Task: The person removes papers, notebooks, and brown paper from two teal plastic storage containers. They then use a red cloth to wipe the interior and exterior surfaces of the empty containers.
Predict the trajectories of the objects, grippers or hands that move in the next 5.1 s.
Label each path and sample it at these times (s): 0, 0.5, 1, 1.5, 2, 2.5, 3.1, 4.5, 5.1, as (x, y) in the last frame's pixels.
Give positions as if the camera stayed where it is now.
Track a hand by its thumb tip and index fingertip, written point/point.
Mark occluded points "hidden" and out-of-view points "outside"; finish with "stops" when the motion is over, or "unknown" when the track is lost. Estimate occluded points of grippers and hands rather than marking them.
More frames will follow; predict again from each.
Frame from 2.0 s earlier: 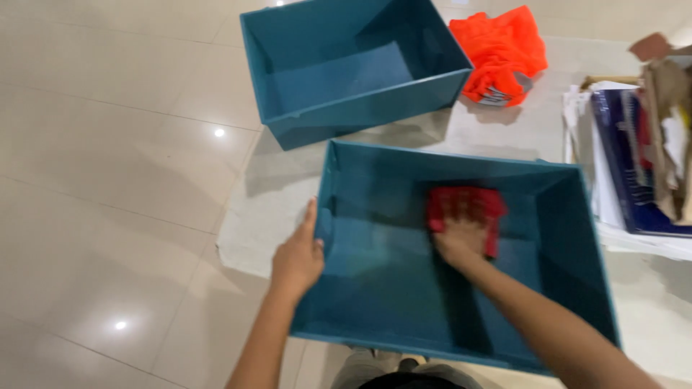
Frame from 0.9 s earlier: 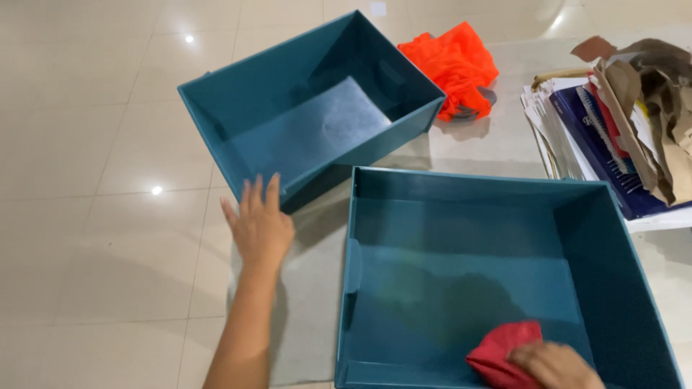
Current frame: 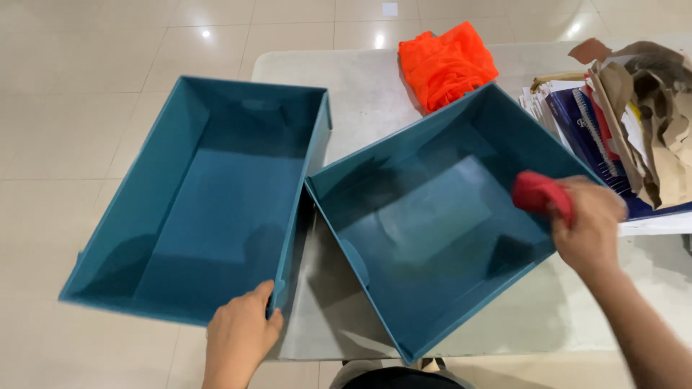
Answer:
teal plastic storage container: (449, 216) (443, 181) (451, 177) (470, 177) (492, 161) (506, 157) stops
teal plastic storage container: (211, 200) (197, 256) (210, 275) (254, 272) (303, 222) (331, 213) (344, 198) (329, 201) (327, 200)
red cloth: (543, 194) (504, 201) (529, 166) (492, 215) (570, 214) (450, 237) (312, 190) (327, 222) (380, 255)
left hand: (277, 310)/(269, 288) (294, 365)/(279, 335) outside/(299, 359) (380, 368)/(362, 341) (420, 308)/(408, 285) (393, 282)/(366, 249) (259, 218)/(244, 184) (254, 214)/(239, 173) (339, 242)/(327, 245)
right hand: (557, 208)/(560, 199) (510, 206)/(515, 201) (536, 159)/(542, 163) (515, 225)/(509, 210) (588, 209)/(586, 210) (462, 244)/(452, 213) (310, 223)/(289, 196) (340, 229)/(326, 221) (392, 259)/(357, 232)

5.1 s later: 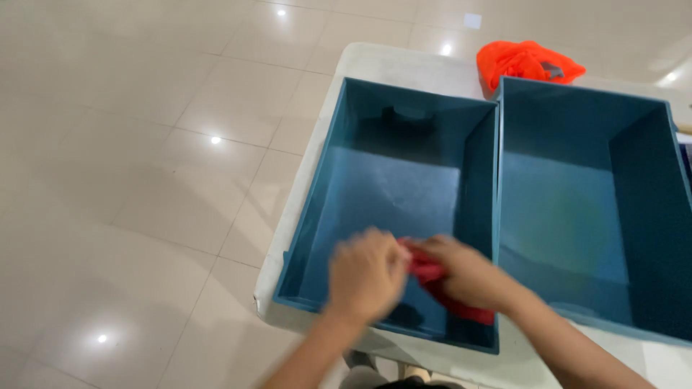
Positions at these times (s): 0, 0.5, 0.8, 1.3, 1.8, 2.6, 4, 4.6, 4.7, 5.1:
teal plastic storage container: (402, 211) (378, 209) (353, 216) (343, 220) (371, 198) (391, 198) (322, 232) (372, 229) (372, 233) (372, 237)
red cloth: (438, 276) (491, 255) (481, 245) (515, 196) (432, 127) (359, 201) (437, 151) (359, 263) (369, 266) (398, 198)
left hand: (405, 254)/(391, 254) (443, 360)/(407, 327) (392, 346)/(377, 296) (296, 314)/(299, 275) (289, 205)/(299, 187) (281, 192)/(280, 199) (154, 279)/(118, 256) (218, 275)/(227, 273) (228, 277)/(201, 281) (244, 288)/(226, 273)
right hand: (446, 282)/(414, 247) (488, 261)/(489, 235) (472, 247)/(473, 222) (513, 206)/(524, 174) (428, 189)/(392, 134) (380, 245)/(322, 195) (423, 163)/(433, 136) (377, 318)/(324, 282) (386, 310)/(330, 273) (388, 238)/(366, 202)

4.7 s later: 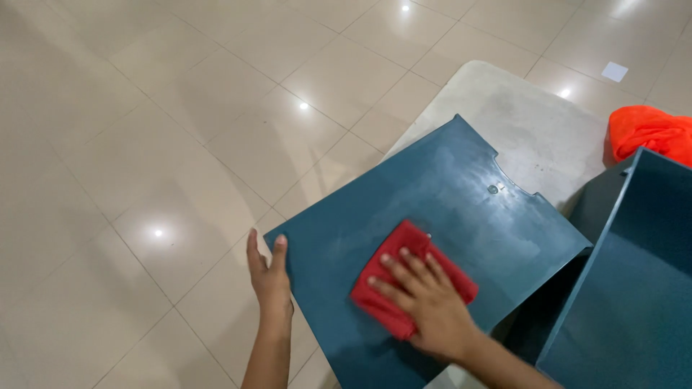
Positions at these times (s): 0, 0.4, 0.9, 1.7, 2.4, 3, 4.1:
red cloth: (411, 279) (465, 227) (391, 321) (388, 254) (400, 278) (384, 295) (375, 283)
left hand: (283, 233)/(259, 227) (292, 249)/(282, 229) (304, 288)/(329, 257) (385, 325)/(384, 267) (365, 289)/(357, 267) (336, 311)/(320, 284) (344, 271)/(344, 246)
right hand: (410, 326)/(372, 269) (438, 261)/(432, 217) (393, 304)/(380, 291) (433, 290)/(422, 264) (460, 264)/(449, 232) (436, 281)/(436, 263) (401, 268)/(404, 241)

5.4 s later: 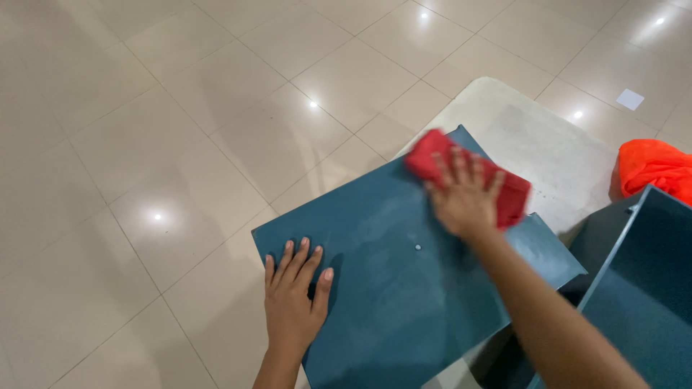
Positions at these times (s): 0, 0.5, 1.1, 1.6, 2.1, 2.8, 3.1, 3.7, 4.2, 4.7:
teal plastic storage container: (416, 265) (417, 260) (421, 268) (412, 270) (404, 263) (394, 266) (395, 265) (397, 225) (451, 247) (413, 221)
red cloth: (467, 178) (427, 214) (372, 302) (520, 309) (516, 351) (480, 332) (484, 339) (446, 315) (639, 299) (545, 302)
left hand: (329, 270)/(319, 253) (338, 276)/(298, 242) (321, 278)/(293, 246) (345, 246)/(322, 211) (321, 233)/(294, 232) (258, 245)/(243, 228) (269, 252)/(260, 245) (357, 363)/(339, 344) (308, 275)/(237, 216) (411, 346)/(397, 363)
right hand: (427, 187)/(438, 155) (397, 243)/(397, 202) (337, 346)/(329, 297) (525, 298)/(529, 287) (522, 349)/(545, 337) (489, 319)/(507, 313) (488, 323)/(485, 327) (460, 294)/(446, 296) (629, 293)/(669, 263) (560, 288)/(547, 279)

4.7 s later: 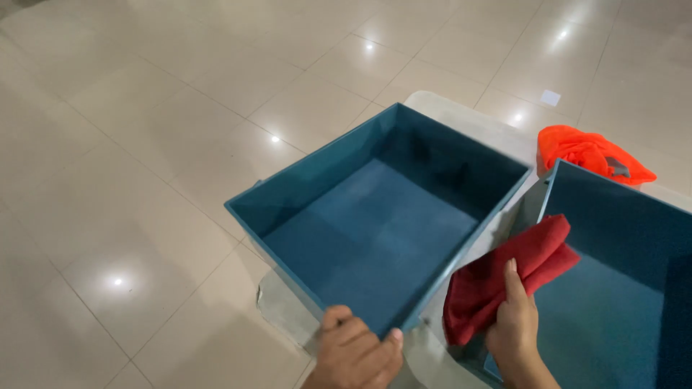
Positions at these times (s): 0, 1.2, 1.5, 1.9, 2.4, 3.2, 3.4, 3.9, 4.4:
teal plastic storage container: (378, 221) (392, 249) (391, 251) (383, 269) (384, 265) (388, 248) stops
red cloth: (506, 276) (430, 318) (432, 322) (382, 214) (391, 227) (346, 299) (358, 312) (512, 219) (372, 243)
left hand: (391, 334)/(381, 353) (336, 210)/(326, 179) (334, 221)/(323, 192) (309, 234)/(305, 216) (308, 233)/(304, 221) (313, 225)/(311, 218) stops
right hand: (514, 259)/(505, 255) (416, 338)/(407, 308) (420, 341)/(412, 316) (382, 247)/(390, 215) (376, 250)/(364, 217) (319, 322)/(306, 307) (339, 363)/(326, 355) (458, 257)/(459, 250) (366, 260)/(366, 258)

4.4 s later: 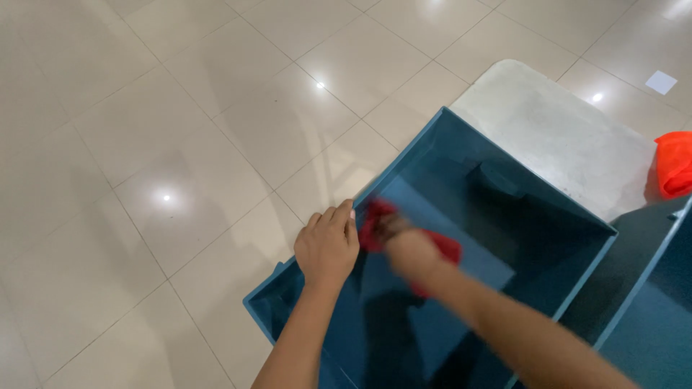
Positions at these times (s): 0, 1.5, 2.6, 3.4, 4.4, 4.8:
teal plastic storage container: (432, 259) (408, 296) (361, 255) (388, 297) stops
red cloth: (409, 240) (540, 369) (482, 276) (530, 328) (519, 388) (624, 360)
left hand: (349, 217)/(348, 206) outside (404, 386)/(416, 359) (424, 354)/(405, 309) (516, 375)/(513, 313) outside/(477, 317)
right hand: (398, 257)/(398, 254) (621, 387)/(598, 372) (478, 310)/(495, 281) (643, 357)/(570, 306) outside/(530, 319) (615, 383)/(620, 359)

